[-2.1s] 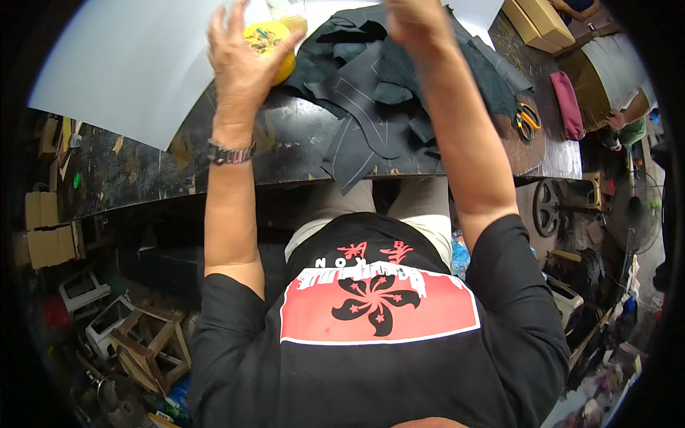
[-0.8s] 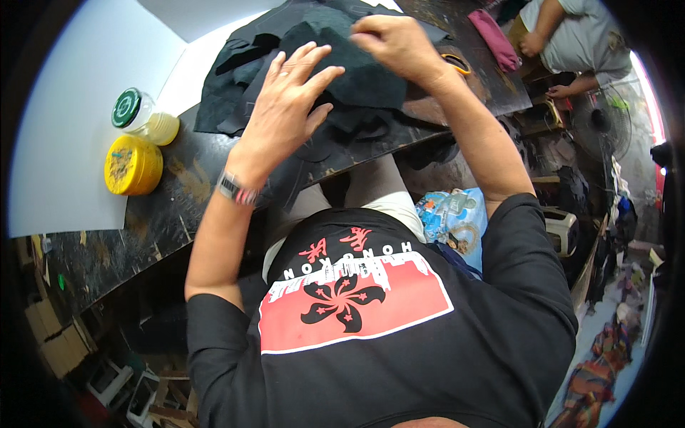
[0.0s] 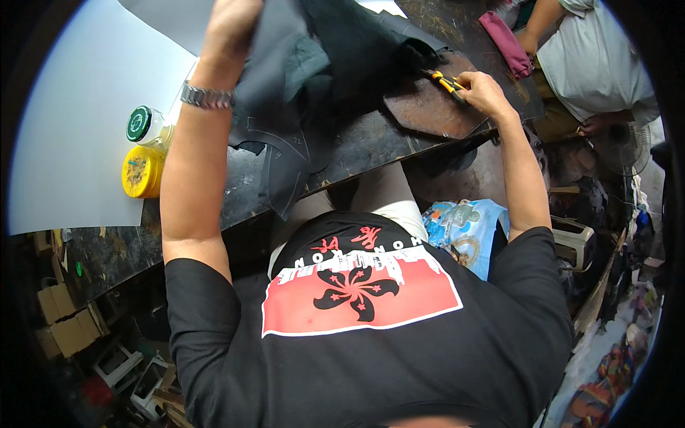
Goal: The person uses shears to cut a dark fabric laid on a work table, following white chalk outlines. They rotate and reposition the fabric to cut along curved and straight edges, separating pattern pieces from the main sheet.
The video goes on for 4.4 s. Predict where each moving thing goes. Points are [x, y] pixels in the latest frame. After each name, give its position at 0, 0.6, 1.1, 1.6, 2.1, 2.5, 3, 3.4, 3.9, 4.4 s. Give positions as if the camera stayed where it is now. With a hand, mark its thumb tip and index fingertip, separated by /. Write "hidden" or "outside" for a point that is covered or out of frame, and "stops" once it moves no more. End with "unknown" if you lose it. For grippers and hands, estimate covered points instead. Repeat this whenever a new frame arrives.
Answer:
yellow and black shears: [443, 81] [498, 96] [390, 78] [417, 30] [395, 69] [372, 80] [402, 73] [458, 56] [452, 53] [449, 52]
large dark leather sheet with long chalk outlines: [310, 48] [325, 54] [319, 78] [356, 52] [309, 74] stops
left hand: outside [360, 133]/[377, 121] [334, 140]/[332, 97] [309, 30]/[311, 32] [251, 73]/[245, 62] [243, 86]/[223, 69] [259, 120]/[242, 102] [330, 163]/[331, 150] [310, 142]/[305, 121] [314, 145]/[312, 124]
right hand: [461, 92]/[462, 86] [497, 120]/[504, 118] [381, 115]/[401, 98] [405, 47]/[410, 39] [386, 101]/[410, 93] [385, 102]/[395, 90] [394, 101]/[408, 94] [438, 59]/[443, 58] [430, 64]/[435, 67] [427, 66]/[432, 65]

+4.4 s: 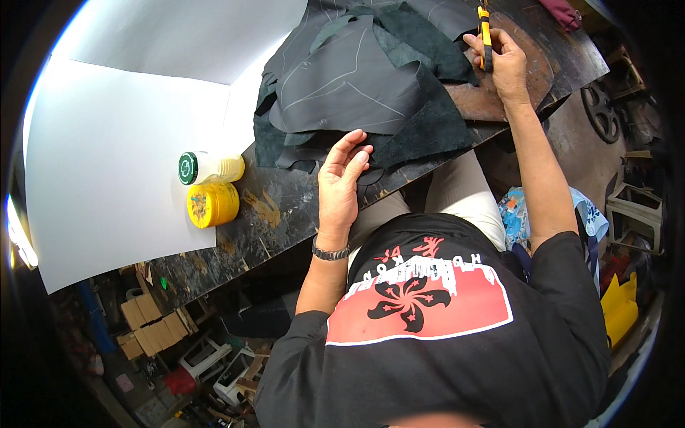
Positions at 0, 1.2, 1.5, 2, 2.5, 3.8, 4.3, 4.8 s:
left hand: [365, 154]/[359, 131] [370, 157]/[362, 134] [370, 157]/[362, 133] [372, 159]/[364, 135] [375, 160]/[367, 136] [314, 70]/[304, 57] [319, 70]/[309, 57] [321, 72]/[305, 61]

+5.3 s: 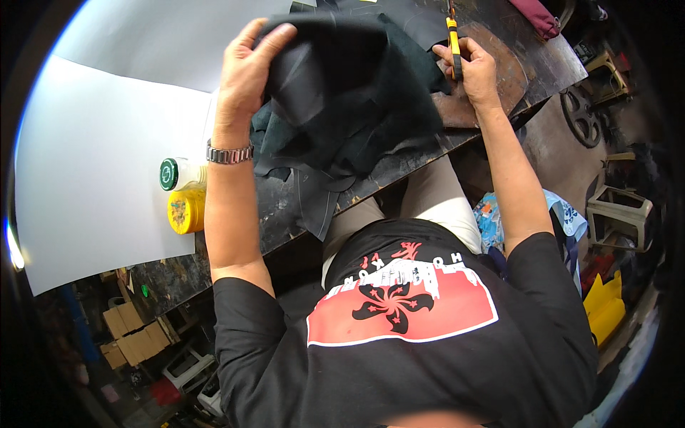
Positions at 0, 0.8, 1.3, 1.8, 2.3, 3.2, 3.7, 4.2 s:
yellow and black shears: [452, 28] [461, 32] [459, 31] [491, 44] hidden hidden hidden hidden
large dark leather sheet with long chalk outlines: [332, 70] [314, 79] [324, 76] [303, 98] [298, 99] stops
dark leather piece with narrow chalk outlines: [417, 24] [417, 24] [417, 24] [417, 24] [417, 24] [406, 22] [415, 21] [434, 28]
left hand: [285, 32]/[291, 23] [341, 131]/[308, 96] [364, 140]/[358, 117] [295, 183]/[292, 164] [285, 189]/[281, 177] [292, 181]/[290, 175] stops
right hand: [437, 50]/[444, 50] [442, 48]/[451, 51] [440, 49]/[449, 51] [491, 66]/[507, 66] [409, 18]/[412, 13] [383, 16]/[382, 6] [377, 4]/outside [411, 16]/[428, 9]

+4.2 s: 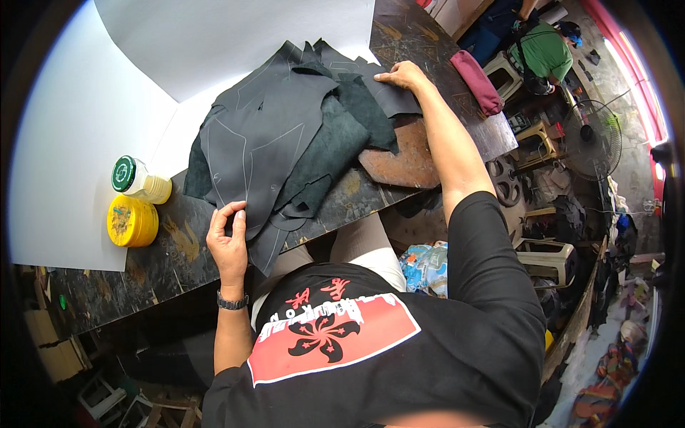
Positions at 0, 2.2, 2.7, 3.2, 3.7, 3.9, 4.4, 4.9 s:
large dark leather sheet with long chalk outlines: [260, 131] [287, 125] stops
dark leather piece with narrow chalk outlines: [391, 94] [240, 166] [234, 174] stops
dark leather piece with chalk circle: [370, 116] [370, 116] [377, 112] [407, 142] [410, 141] [408, 140] [404, 115] [303, 121]
left hand: [240, 213]/[242, 205] [212, 141]/[202, 129] [215, 177]/[191, 158] [215, 179]/[200, 160] stops
right hand: [376, 81]/[391, 77] [370, 57]/[365, 46] [380, 96]/[380, 89] [423, 131]/[423, 131] [429, 124]/[436, 120] [428, 123]/[434, 117] [427, 83]/[428, 81] [332, 96]/[333, 83]

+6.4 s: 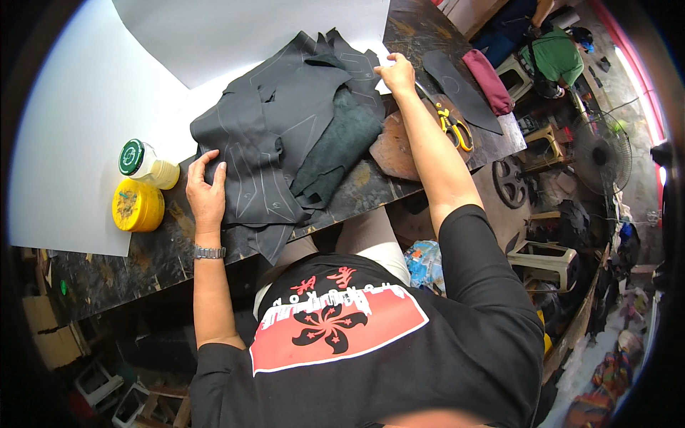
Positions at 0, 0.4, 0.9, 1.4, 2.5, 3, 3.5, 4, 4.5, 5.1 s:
yellow and black shears: [443, 114] [443, 114] [443, 114] [443, 114] [443, 115] [445, 118] [436, 127] [356, 224] [343, 234] [315, 219]
dark leather piece with two U-shaped outlines: [359, 70] [366, 74] [398, 63] [321, 145] [312, 155] [302, 146] [303, 155] [303, 155] [304, 149] [292, 160]
left hand: [222, 164]/[215, 153] [223, 163]/[216, 152] [229, 143]/[218, 116] [276, 150]/[269, 139] [262, 188]/[249, 156] [280, 197]/[267, 164] [276, 215]/[270, 199] [296, 200]/[293, 173] [280, 170]/[276, 147] [276, 176]/[271, 155]
right hand: [375, 71]/[386, 60] [379, 58]/[381, 50] [414, 38]/[401, 19] [371, 110]/[362, 90] [447, 129]/[456, 121] [449, 136]/[456, 132] [435, 155]/[428, 154] [377, 242]/[374, 246] [362, 253]/[357, 255] [319, 242]/[325, 247]

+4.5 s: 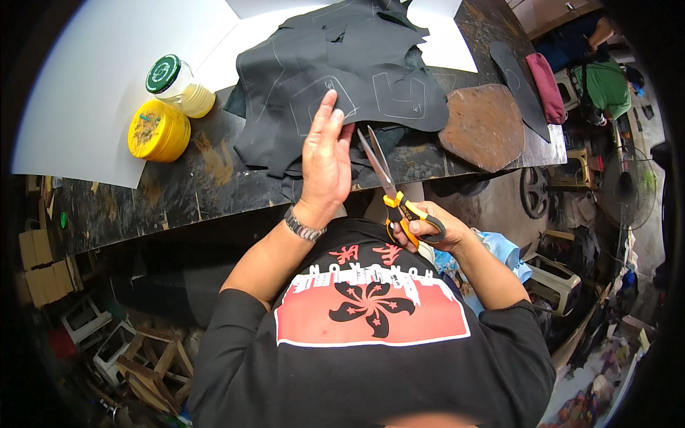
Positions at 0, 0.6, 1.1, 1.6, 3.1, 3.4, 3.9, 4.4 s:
yellow and black shears: [394, 200] [367, 176] [361, 178] [360, 176] [363, 173] [362, 167] [361, 171] [359, 162]
dark leather piece with two U-shaped outlines: [362, 102] [346, 110] stops
left hand: [337, 116]/[335, 92] [330, 121]/[327, 99] [344, 131]/[330, 99] [343, 130]/[328, 99] [348, 137]/[333, 103] [351, 139]/[327, 100] stops
right hand: [406, 225]/[396, 225] [361, 203]/[363, 210] [352, 205]/[357, 214] [347, 206]/[355, 211] [352, 201]/[359, 210] [354, 194]/[360, 202] [350, 201]/[357, 209] [352, 188]/[360, 197]

